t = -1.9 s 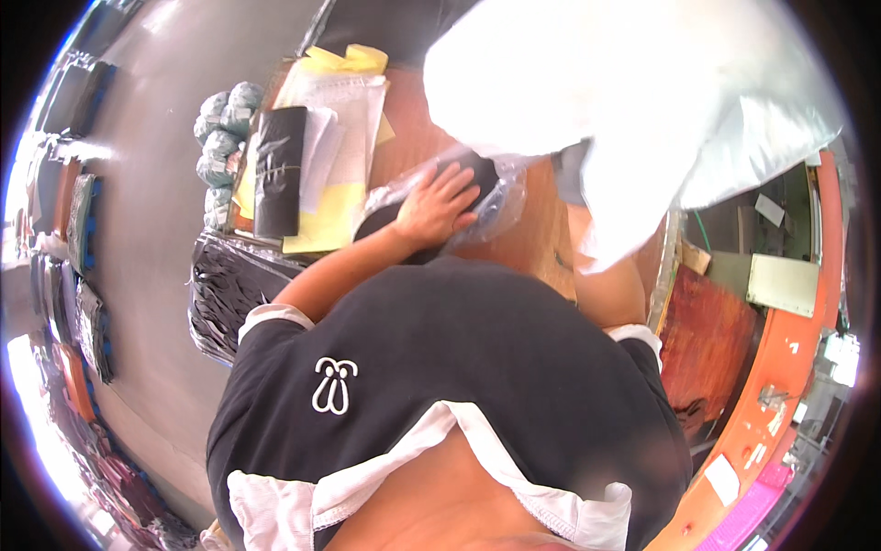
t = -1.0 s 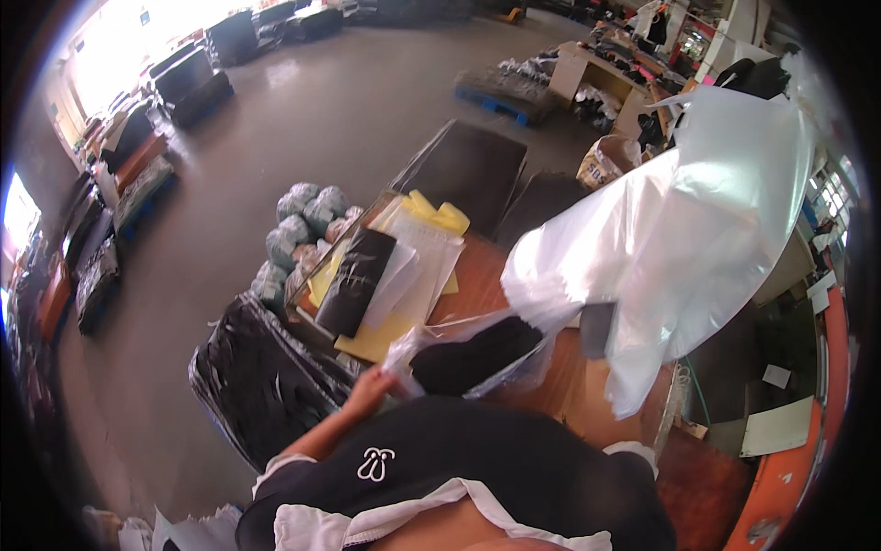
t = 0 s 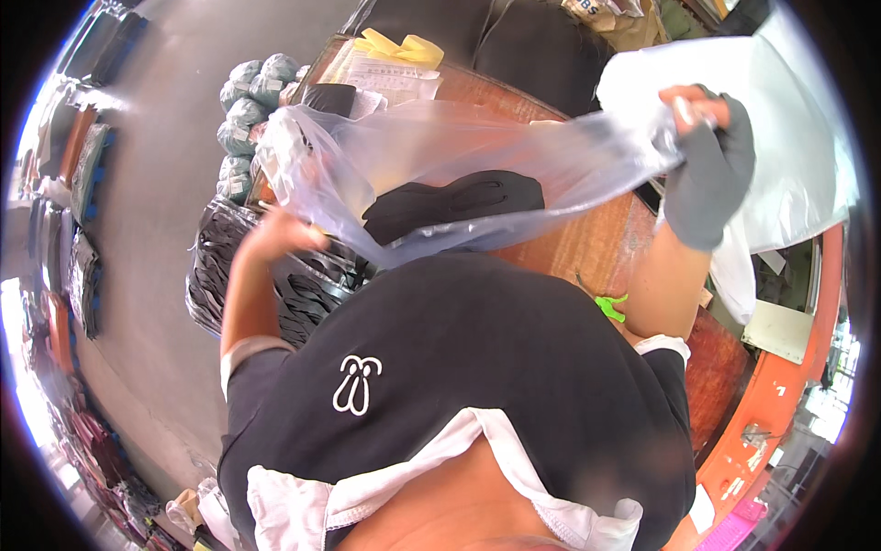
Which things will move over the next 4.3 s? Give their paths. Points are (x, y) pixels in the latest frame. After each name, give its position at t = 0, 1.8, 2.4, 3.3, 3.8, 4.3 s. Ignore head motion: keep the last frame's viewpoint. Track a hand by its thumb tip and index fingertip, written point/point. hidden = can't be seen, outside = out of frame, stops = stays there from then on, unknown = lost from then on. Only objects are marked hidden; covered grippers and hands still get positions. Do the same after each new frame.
clear plastic bag of black insoles: (461, 193) (489, 162) (464, 180) (471, 196) stops
left hand: (342, 233)/(328, 154) (426, 156)/(429, 142) (389, 180)/(396, 170) (386, 214)/(421, 206) (374, 224)/(404, 210) (383, 211)/(408, 198)
right hand: (680, 107)/(691, 111) (550, 166)/(545, 159) (539, 204)/(530, 206) (415, 179)/(403, 150) (420, 193)/(408, 164) (432, 199)/(420, 166)

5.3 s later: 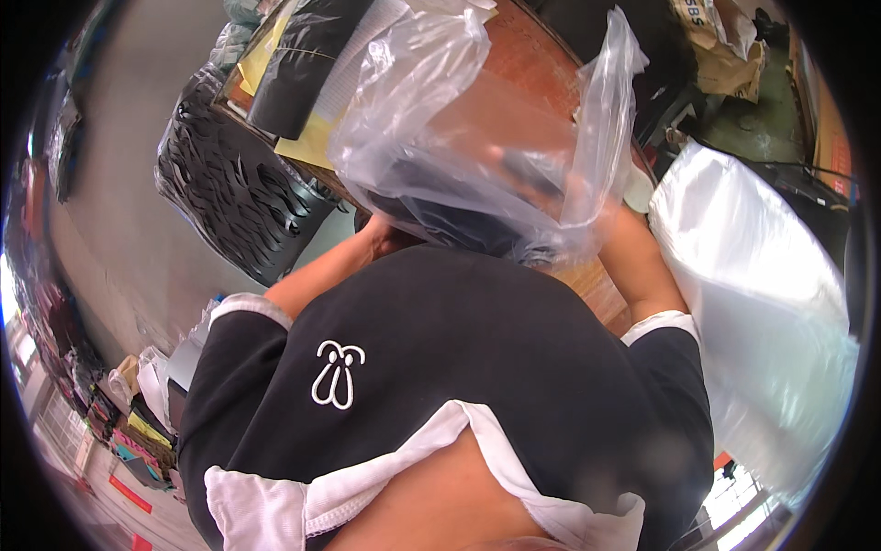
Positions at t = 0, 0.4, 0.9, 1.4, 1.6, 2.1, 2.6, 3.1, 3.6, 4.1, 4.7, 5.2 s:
clear plastic bag of black insoles: (468, 172) (461, 176) (464, 167) (465, 201) (464, 206) (407, 217) (457, 241) (423, 241) (405, 256) (430, 238) (412, 226) (426, 226)
left hand: (407, 176)/(432, 173) (451, 195)/(469, 192) (492, 230)/(502, 237) (426, 106)/(398, 56) (453, 134)/(448, 103) (434, 109)/(483, 78) (548, 237)/(584, 227) (477, 120)/(492, 153) (467, 207)/(511, 199) (519, 138)/(529, 158) (492, 179)/(497, 149) (509, 132)/(505, 116)
right hand: (452, 174)/(462, 120) (472, 152)/(489, 108) (543, 143)/(518, 126) (539, 203)/(535, 205) (562, 199)/(557, 179) (639, 210)/(614, 207) (533, 177)/(553, 157) (537, 182)/(535, 165) (435, 166)/(432, 148) (518, 204)/(511, 188) (462, 201)/(445, 182) (501, 175)/(491, 160)

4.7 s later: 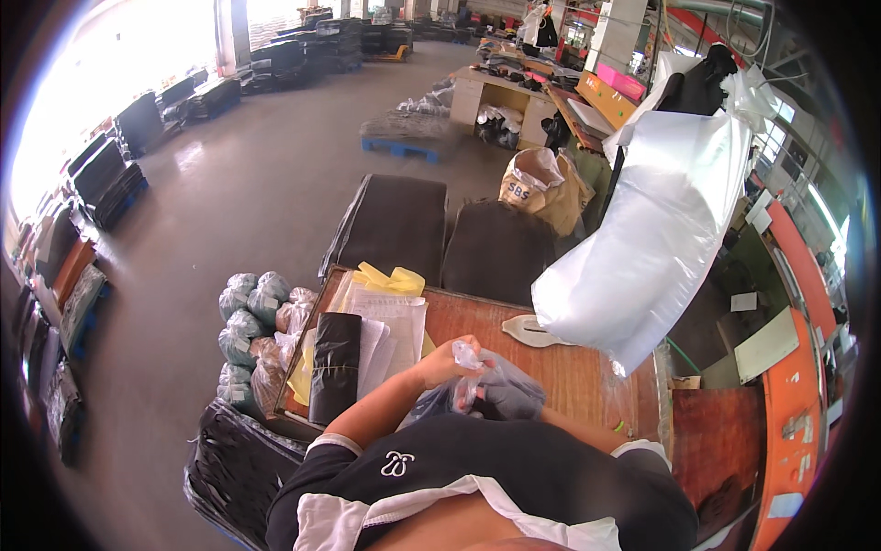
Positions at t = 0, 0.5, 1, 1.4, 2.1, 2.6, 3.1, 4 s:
clear plastic bag of black insoles: (461, 393) (466, 393) (493, 396) (475, 399) (489, 403) (490, 398) (472, 346) (467, 311)
left hand: (481, 369)/(474, 355) (474, 346)/(467, 339) (484, 375)/(498, 349) (416, 396)/(408, 400) (479, 412)/(483, 366) (483, 393)/(485, 389) (470, 327)/(466, 320) (442, 346)/(418, 315)
right hand: (475, 386)/(462, 385) (483, 364)/(475, 364) (499, 348)/(508, 346) (538, 378)/(545, 380) (552, 390)/(541, 393) (546, 386)/(520, 388) (516, 288)/(500, 295) (494, 362)/(495, 369)

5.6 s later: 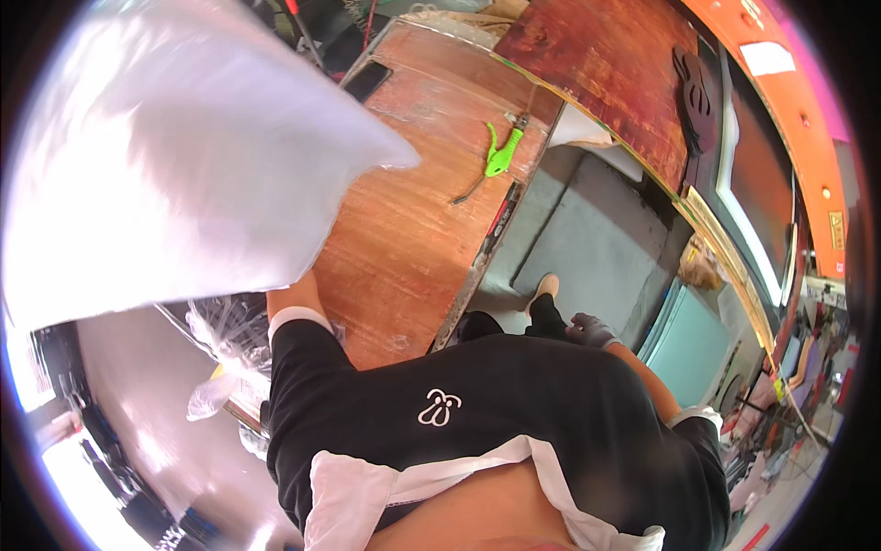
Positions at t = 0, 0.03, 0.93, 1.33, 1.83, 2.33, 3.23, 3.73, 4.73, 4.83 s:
flat white insole template: hidden hidden (375, 143) (442, 85) (436, 85) (399, 103) stops
cream sole-shaped cutting die: hidden hidden hidden hidden hidden (788, 265) (788, 265) (791, 256) (795, 247) (795, 233)
left hand: (325, 211)/(300, 195) (323, 209)/(300, 193) (374, 187)/(346, 157) (439, 127)/(412, 92) (431, 124)/(403, 95) (556, 84)/(552, 61) (726, 207)/(732, 186) (723, 206)/(730, 185) (715, 182)/(716, 164) (715, 182)/(715, 166)
right hand: (566, 330)/(572, 324) (567, 332)/(574, 328) (575, 339)/(576, 345) (611, 324)/(615, 330) (610, 302)/(611, 307) (642, 248)/(638, 242) (747, 283)/(744, 280) (778, 269)/(788, 270) (798, 247)/(798, 237) (797, 234)/(795, 221)

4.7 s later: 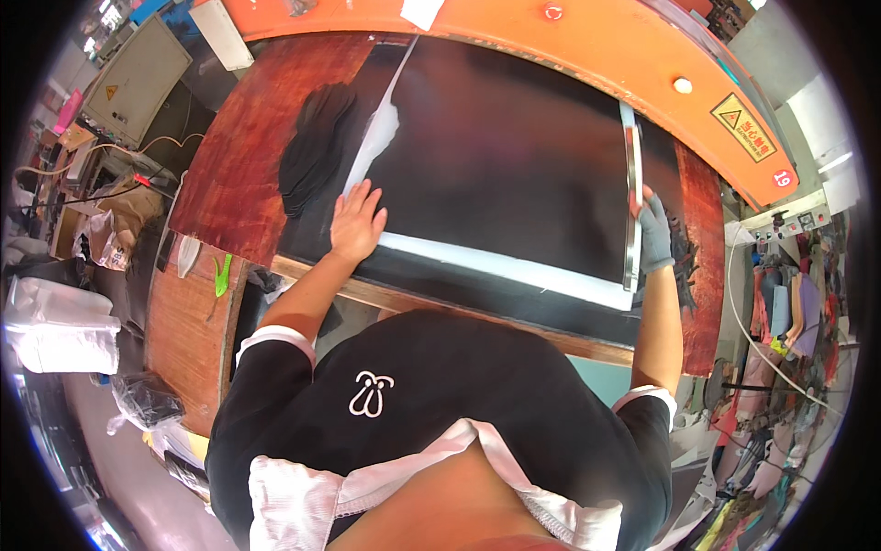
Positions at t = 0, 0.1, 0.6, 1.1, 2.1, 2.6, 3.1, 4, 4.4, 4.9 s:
cream sole-shaped cutting die: (633, 207) (594, 190) (444, 163) (425, 168) (441, 176) (454, 69) stops
red wooden sliding board with black sheets: (475, 186) (475, 186) (475, 186) (475, 186) (475, 186) (461, 183) (492, 118) (478, 90) (489, 78) (458, 89)
left hand: (383, 213)/(377, 191) (381, 213)/(379, 194) (377, 222)/(383, 201) (395, 138)/(401, 121) (438, 101)/(447, 98) (354, 218)/(361, 208) (408, 146)/(398, 141) (430, 71)/(423, 71) (432, 68)/(421, 71) (408, 144)/(398, 143)
right hand: (637, 204)/(641, 187) (594, 189)/(594, 171) (413, 155)/(455, 143) (419, 247)/(451, 198) (411, 247)/(438, 201) (483, 287)/(490, 287) (500, 155)/(508, 161) (548, 114)/(557, 111) (554, 106)/(558, 112) (537, 151)/(548, 148)

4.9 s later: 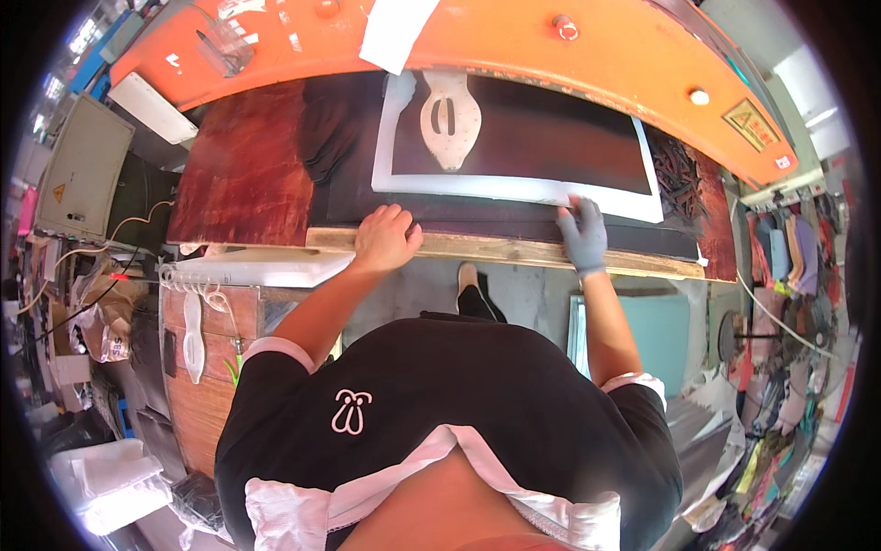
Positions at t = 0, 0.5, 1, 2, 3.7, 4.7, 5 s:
cream sole-shaped cutting die: (449, 118) (446, 191) (476, 208) (511, 217) hidden (493, 92) (493, 92)
red wooden sliding board with black sheets: (475, 172) (447, 281) (447, 281) (447, 281) (549, 108) (513, 118) (480, 156)
left hand: (416, 229)/(403, 230) (419, 300)/(416, 272) (438, 287)/(423, 253) (431, 289)/(414, 253) (422, 111)/(418, 113) (428, 149)/(413, 153) (434, 223)/(417, 228)
right hand: (560, 211)/(570, 201) (412, 208)/(452, 172) (467, 201)/(467, 183) (483, 227)/(506, 189) (622, 111)/(624, 109) (543, 163)/(549, 171) (541, 205)/(551, 197)

